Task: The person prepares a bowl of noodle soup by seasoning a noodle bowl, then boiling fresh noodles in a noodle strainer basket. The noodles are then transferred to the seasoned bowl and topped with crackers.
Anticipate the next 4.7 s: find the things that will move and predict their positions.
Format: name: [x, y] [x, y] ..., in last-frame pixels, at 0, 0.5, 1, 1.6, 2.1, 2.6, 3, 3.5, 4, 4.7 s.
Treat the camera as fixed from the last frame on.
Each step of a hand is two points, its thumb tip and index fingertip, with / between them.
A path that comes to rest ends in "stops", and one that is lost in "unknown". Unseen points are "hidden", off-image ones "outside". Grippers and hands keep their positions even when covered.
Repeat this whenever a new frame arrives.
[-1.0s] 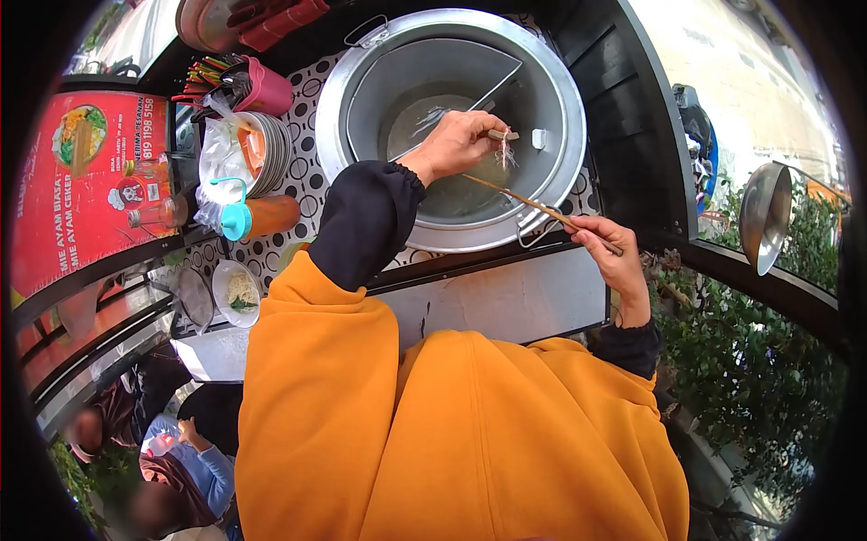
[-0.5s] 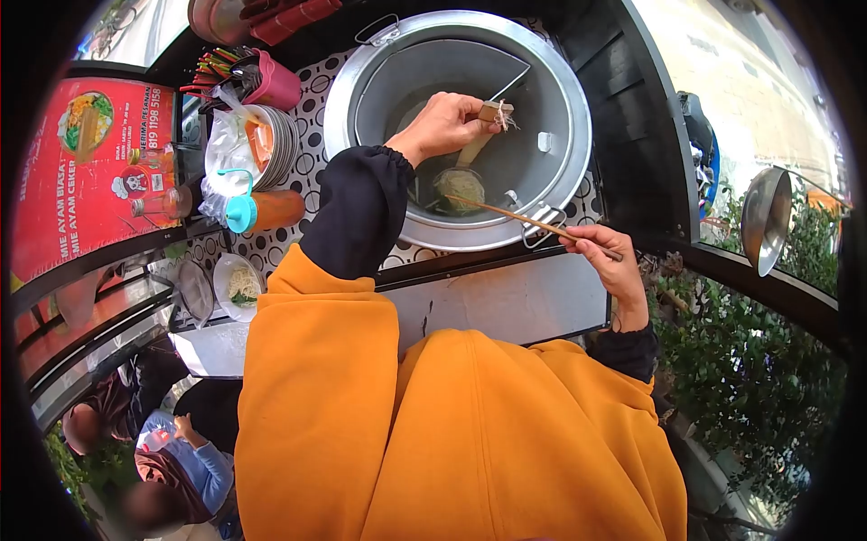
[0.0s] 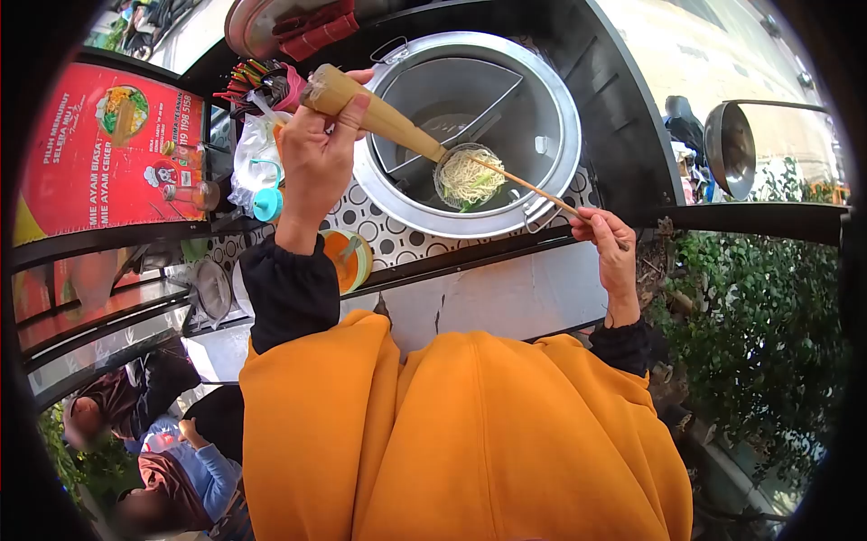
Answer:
wire noodle strainer with wooden handle: [404, 131] [340, 239] [342, 279] [353, 275] [370, 276] [353, 250] [360, 255] [390, 310] [384, 285] [209, 397]
wooden chopsticks: [542, 193] [531, 242] [454, 279] [521, 263] [524, 253] [529, 147] [567, 178] [381, 219] [384, 253] [184, 347]
portion of boiled noodles with greens: [470, 177] [437, 203] [421, 239] [424, 219] [455, 221] [462, 215] [460, 210] [430, 266] [427, 243] [217, 378]
left hand: [364, 95]/[367, 77] [251, 268]/[253, 251] [276, 301]/[285, 288] [292, 308]/[297, 295] [304, 311]/[307, 297] [263, 283]/[272, 269] [284, 291]/[287, 283] [355, 345]/[353, 332] [352, 302]/[356, 290] [195, 412]/[195, 405]
right hand: [596, 216]/[581, 209] [552, 277]/[549, 266] [460, 300]/[461, 291] [537, 287]/[532, 277] [533, 292]/[535, 281] [596, 180]/[581, 176] [617, 232]/[604, 216] [415, 275]/[395, 267] [413, 318]/[396, 298] [188, 353]/[185, 342]

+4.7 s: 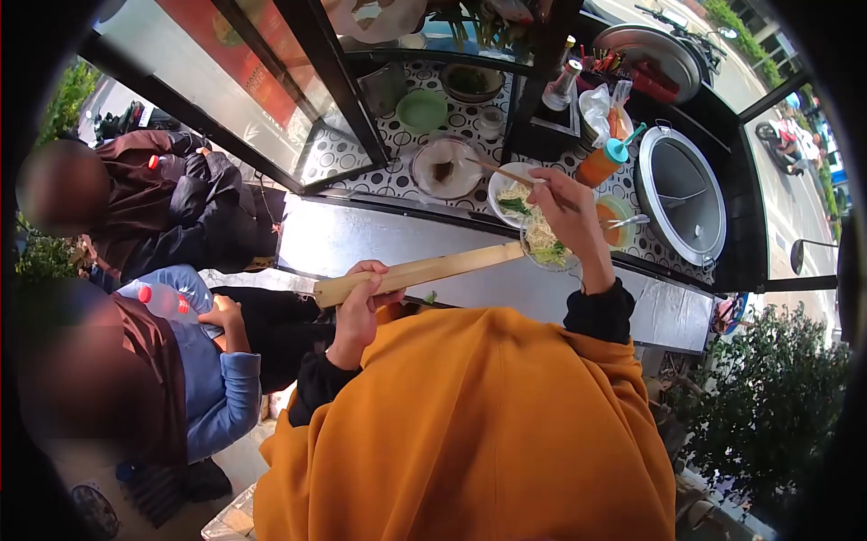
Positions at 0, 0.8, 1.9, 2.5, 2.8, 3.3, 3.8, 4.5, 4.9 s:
wire noodle strainer with wooden handle: [447, 265] [343, 214] [384, 197] [392, 206] [388, 208] [384, 204] [389, 204] [375, 202] [374, 202]
wooden chopsticks: [522, 180] [508, 149] [476, 204] [468, 196] [457, 190] [447, 198] [439, 206] [453, 219] [468, 215]
portion of boiled noodles with greens: [546, 242] [416, 159] [437, 164] [439, 171] [441, 171] [439, 173] [441, 173] [432, 173] [433, 174]
left hand: [375, 277]/[380, 269] [269, 267]/[270, 258] [360, 284]/[368, 271] [362, 299]/[369, 294] [370, 293]/[373, 291] [366, 291]/[368, 287] [368, 294]/[372, 289] [355, 289]/[355, 286] [353, 283]/[356, 278]
right hand: [537, 189]/[531, 177] [512, 142]/[506, 146] [485, 213]/[484, 208] [470, 231]/[471, 214] [451, 236]/[454, 216] [446, 238]/[446, 220] [446, 242]/[445, 230] [460, 221]/[458, 217] [475, 222]/[475, 217]

